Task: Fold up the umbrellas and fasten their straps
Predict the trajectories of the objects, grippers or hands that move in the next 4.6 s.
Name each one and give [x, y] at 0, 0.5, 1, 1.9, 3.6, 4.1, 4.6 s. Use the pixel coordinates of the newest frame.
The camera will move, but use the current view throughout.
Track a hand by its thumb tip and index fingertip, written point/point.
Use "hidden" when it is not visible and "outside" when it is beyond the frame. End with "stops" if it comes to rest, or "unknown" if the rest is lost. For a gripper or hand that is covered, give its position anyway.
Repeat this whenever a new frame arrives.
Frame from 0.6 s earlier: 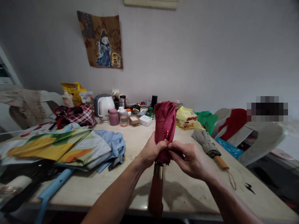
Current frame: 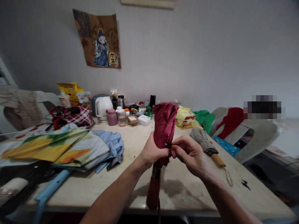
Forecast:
maroon umbrella with wooden handle: [163, 142] [165, 142] [167, 142] [154, 133] [216, 139] stops
yellow floral umbrella with white handle: [56, 151] [56, 151] [56, 151] [56, 151] [56, 151] [59, 152] [60, 66]
left hand: [173, 153]/[164, 135] [175, 157]/[166, 136] [176, 160]/[167, 136] [163, 136]/[147, 125] [128, 152]/[130, 141] [26, 184]/[23, 180] [50, 116]/[47, 123]
right hand: [174, 146]/[173, 148] [172, 147]/[173, 147] [173, 152]/[173, 151] [158, 160]/[160, 137] unknown

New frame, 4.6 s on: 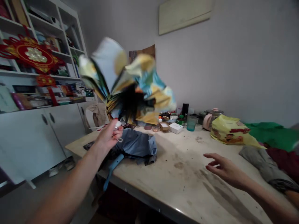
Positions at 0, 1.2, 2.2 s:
yellow floral umbrella with white handle: [128, 90] [235, 58] [223, 57]
left hand: [121, 118]/[120, 122] [220, 153]/[215, 162] [219, 147]/[210, 152]
right hand: [205, 165]/[202, 156] [214, 76]/[215, 81] [216, 60]/[216, 66]

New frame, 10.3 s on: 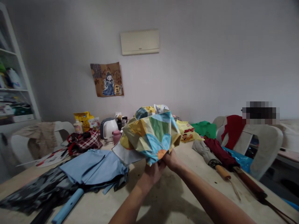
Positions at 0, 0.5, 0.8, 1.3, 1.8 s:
yellow floral umbrella with white handle: [150, 136] [164, 128] [168, 131] [160, 134] [149, 133]
left hand: [166, 159]/[164, 159] [153, 152]/[154, 154] [157, 156]/[155, 158] [160, 150]/[161, 151] [157, 146]/[157, 144]
right hand: [155, 154]/[157, 152] [170, 143]/[175, 148] [172, 143]/[178, 148] [164, 147]/[165, 152] unknown

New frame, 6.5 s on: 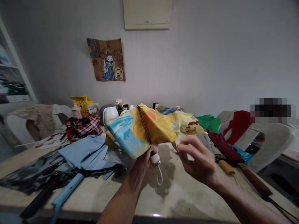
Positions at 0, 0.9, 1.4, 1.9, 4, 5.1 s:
yellow floral umbrella with white handle: [145, 130] [152, 128] [156, 137] [156, 133] [158, 136] [150, 128]
left hand: [159, 145]/[154, 148] [151, 146]/[147, 147] [158, 158]/[156, 161] [170, 153]/[164, 157] [167, 152]/[164, 152] [149, 140]/[147, 142]
right hand: [182, 143]/[180, 144] [196, 126]/[194, 130] unknown

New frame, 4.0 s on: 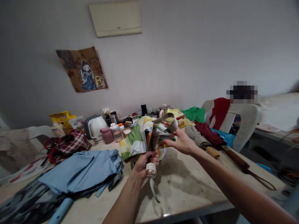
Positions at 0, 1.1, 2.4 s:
yellow floral umbrella with white handle: [146, 138] [135, 133] [145, 133]
left hand: [156, 152]/[153, 153] [137, 144]/[135, 147] [144, 148]/[144, 148]

